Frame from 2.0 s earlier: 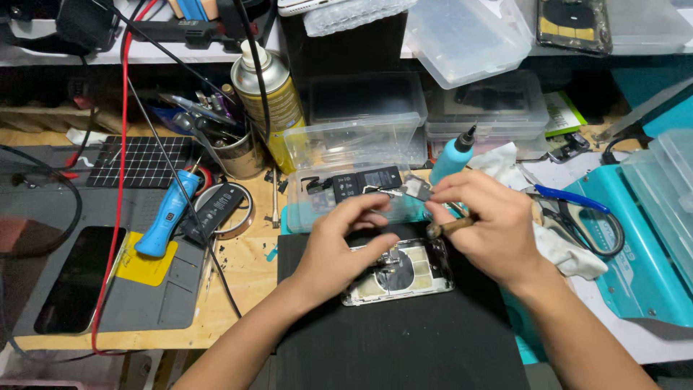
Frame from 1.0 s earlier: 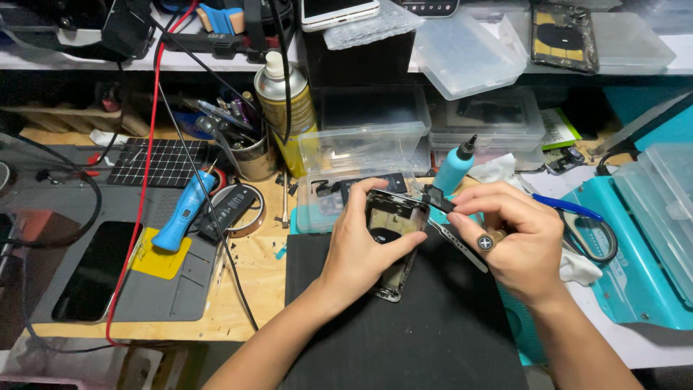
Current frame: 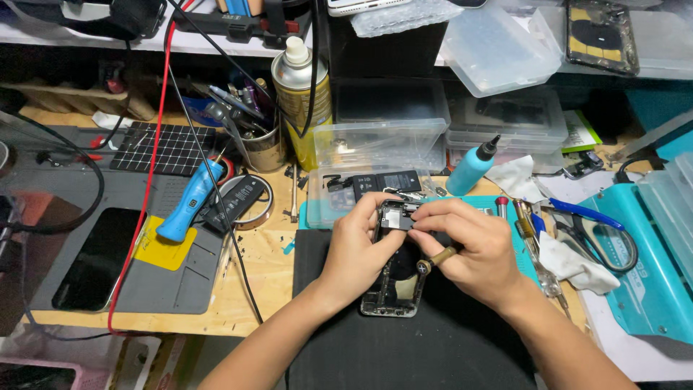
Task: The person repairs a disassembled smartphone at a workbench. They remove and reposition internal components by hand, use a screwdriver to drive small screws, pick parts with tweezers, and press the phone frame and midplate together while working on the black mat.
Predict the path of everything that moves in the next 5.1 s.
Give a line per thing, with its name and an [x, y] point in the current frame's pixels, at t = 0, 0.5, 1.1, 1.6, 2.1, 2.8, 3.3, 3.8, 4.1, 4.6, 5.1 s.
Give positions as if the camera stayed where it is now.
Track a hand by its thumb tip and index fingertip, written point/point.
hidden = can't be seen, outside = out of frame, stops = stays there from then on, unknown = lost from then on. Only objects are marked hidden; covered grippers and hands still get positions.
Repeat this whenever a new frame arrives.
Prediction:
opened smartphone frame: [396, 260] [394, 260] [394, 262] [395, 262] [398, 258] [394, 275] [379, 284] [383, 283] stops
small black phone module: [397, 218] [397, 215] [392, 215] [394, 215] [412, 214] [416, 226] [426, 282] stops
plain brass screwdriver: [440, 258] [434, 257] [419, 262] [416, 257] [438, 238] [469, 224] [461, 236] [466, 247] stops
brass screwdriver with blue band: [469, 212] [469, 212] [469, 212] [469, 212] [469, 212] [469, 212] [469, 212] [469, 212] [469, 212] [468, 215] [472, 234]
left hand: [400, 229]/[399, 206] [401, 228]/[397, 205] [399, 229]/[396, 206] [399, 234]/[396, 206] [392, 224]/[398, 210] [397, 226]/[405, 226] [417, 270]/[417, 253] [417, 292]/[422, 275] [411, 290]/[427, 271] [407, 288]/[420, 275] [410, 286]/[431, 268]
right hand: [416, 234]/[422, 225] [412, 230]/[419, 222] [410, 234]/[407, 218] [410, 232]/[408, 217] [411, 224]/[423, 194] [432, 220]/[424, 215] [449, 238]/[447, 217] [461, 253]/[465, 244] [477, 234]/[482, 228] [476, 222]/[483, 223] [468, 230]/[476, 238]

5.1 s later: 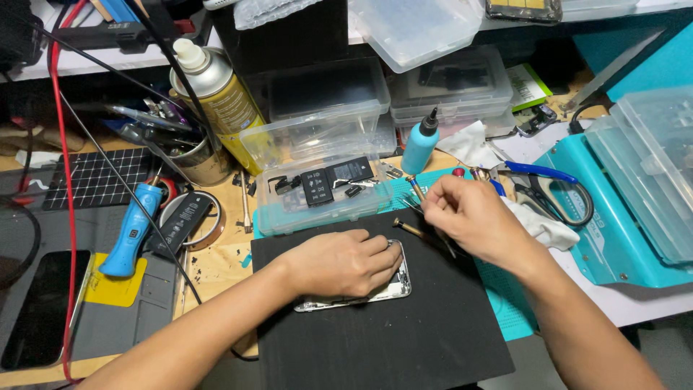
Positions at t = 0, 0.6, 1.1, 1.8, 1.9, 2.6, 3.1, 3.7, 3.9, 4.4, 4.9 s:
brass screwdriver with blue band: [430, 211] [417, 214] [423, 195] [417, 176] [429, 164] [402, 151] [398, 151] [423, 175] [425, 199] [427, 214] [427, 218]
left hand: [373, 276]/[392, 254] [373, 271]/[389, 251] [346, 278]/[364, 247] [388, 301]/[382, 253] [390, 300]/[377, 246] [341, 189]/[341, 182] [346, 192]/[344, 186] [362, 219]/[352, 197] [364, 242]/[353, 226] [367, 249]/[362, 244] [367, 248]/[361, 246]
right hand: [424, 208]/[434, 214] [418, 208]/[421, 213] [428, 186]/[426, 184] [411, 189]/[416, 156] [415, 179]/[419, 156] [395, 158]/[393, 147] [391, 157]/[390, 147] [420, 180]/[415, 171] [421, 206]/[415, 194] [423, 223]/[415, 211] [421, 228]/[415, 217]

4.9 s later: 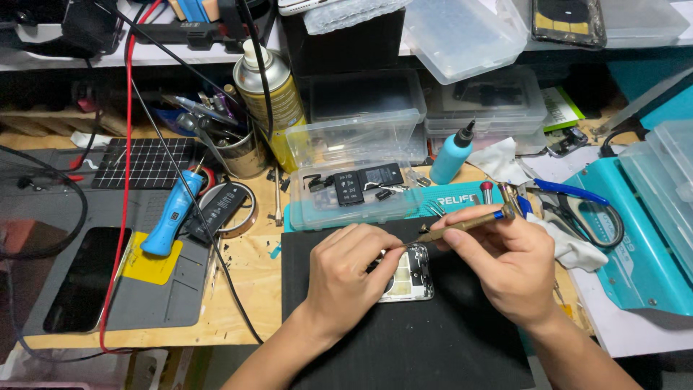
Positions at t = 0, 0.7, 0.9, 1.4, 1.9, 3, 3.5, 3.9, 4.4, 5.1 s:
brass screwdriver with blue band: [460, 225] [457, 233] [456, 233] [457, 231] [457, 233] [456, 230] [464, 231] [445, 242] [445, 242] [439, 240]
left hand: [400, 249]/[395, 246] [398, 252]/[393, 251] [397, 250]/[392, 249] [395, 249]/[391, 249] [395, 250]/[389, 249] [395, 250]/[388, 249] [402, 280]/[399, 267] [404, 297]/[415, 275] [406, 296]/[416, 271] [418, 305]/[420, 271]
right hand: [454, 234]/[449, 223] [446, 239]/[446, 229] [446, 239]/[444, 230] [445, 238]/[444, 230] [447, 237]/[446, 229] [443, 236]/[443, 230] [446, 239]/[451, 230] [433, 253]/[440, 247] [432, 254]/[440, 249] [427, 253]/[438, 202]

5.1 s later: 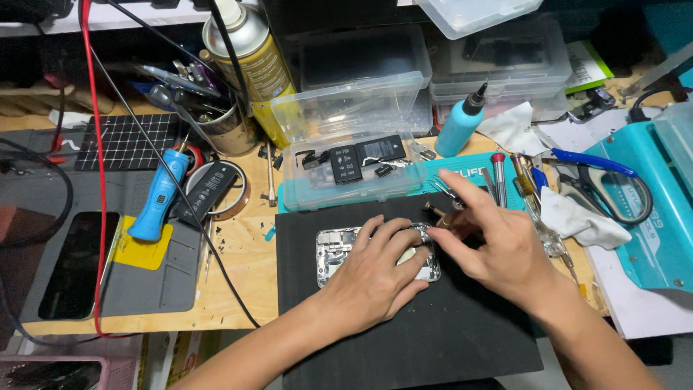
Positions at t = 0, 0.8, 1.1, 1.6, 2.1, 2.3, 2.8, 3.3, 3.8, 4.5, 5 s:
small black phone module: [420, 250] [420, 250] [420, 250] [420, 250] [420, 250] [420, 250] [420, 250] [420, 250] [420, 250] [427, 225] [448, 195]
brass screwdriver with blue band: [446, 219] [439, 225] [438, 226] [433, 228] [433, 228] [434, 227] [440, 222] [439, 232] [460, 219] [447, 223] [472, 224]
left hand: [423, 287]/[425, 252] [425, 288]/[428, 251] [426, 288]/[428, 250] [426, 288]/[423, 254] [427, 287]/[426, 252] [426, 287]/[427, 254] [414, 281]/[414, 237] [382, 248]/[377, 214] [389, 241]/[392, 207] [424, 213]/[414, 205] [432, 207]/[427, 204]
right hand: [433, 233]/[445, 177] [435, 236]/[428, 201] [431, 237]/[428, 202] [432, 238]/[429, 209] [440, 239]/[429, 211] [446, 244]/[433, 207] [444, 235]/[435, 199] [448, 245]/[432, 211] [460, 230]/[479, 166] [424, 243]/[444, 218] [458, 218]/[464, 197]

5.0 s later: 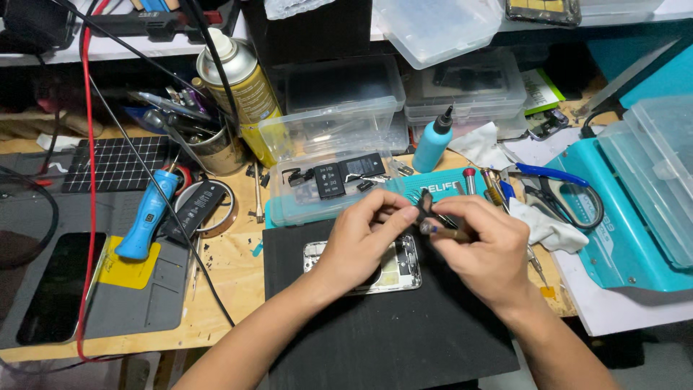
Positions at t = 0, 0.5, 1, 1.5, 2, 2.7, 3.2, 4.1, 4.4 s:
opened smartphone frame: [363, 266] [363, 268] [362, 269] [365, 280] [361, 241] [357, 248] [354, 249] [355, 248] [355, 244]
small black phone module: [423, 206] [427, 203] [424, 198] [418, 199] [421, 191] [349, 208] [349, 205] [357, 204] [355, 202]
brass screwdriver with blue band: [446, 232] [456, 222] [453, 219] [447, 221] [452, 220] [375, 244] [375, 242] [381, 230] [387, 226]
left hand: [409, 217]/[405, 215] [391, 232]/[383, 230] [388, 243]/[380, 234] [383, 250]/[376, 239] [341, 209]/[351, 193] [360, 221]/[353, 196] [362, 218]/[354, 194] [359, 218]/[356, 195] [353, 214]/[356, 193]
right hand: [433, 227]/[438, 207] [442, 226]/[442, 212] [440, 221]/[441, 207] [434, 224]/[434, 207] [437, 216]/[438, 197] [382, 235]/[366, 211] [383, 232]/[365, 208] [373, 217]/[370, 202] [371, 211]/[374, 192]

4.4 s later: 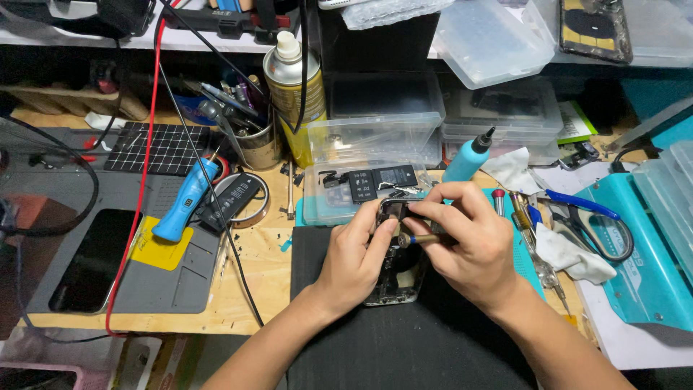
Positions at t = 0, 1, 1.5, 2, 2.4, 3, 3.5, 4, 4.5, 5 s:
opened smartphone frame: [396, 251] [386, 270] [387, 269] [373, 278] [375, 275] [375, 270] stops
small black phone module: [397, 211] hidden hidden [417, 268] stops
brass screwdriver with blue band: [426, 238] [419, 247] [420, 253] [435, 246] [434, 242] [432, 242] [433, 243] [436, 243] [440, 247] [452, 224]
left hand: [391, 223]/[395, 203] [394, 232]/[401, 224] [397, 230]/[395, 227] [400, 242]/[401, 241] [417, 287]/[410, 225] [388, 301]/[409, 255] [391, 300]/[404, 258] [391, 299]/[402, 255] [403, 301]/[404, 251] [409, 299]/[403, 244]
right hand: [411, 222]/[417, 204] [406, 239]/[417, 213] [404, 237]/[417, 215] [418, 252]/[424, 238] [420, 252]/[429, 246] [416, 253]/[431, 247] [417, 252]/[432, 248] [423, 251]/[431, 249] [428, 254]/[430, 250] [438, 226]/[437, 236]

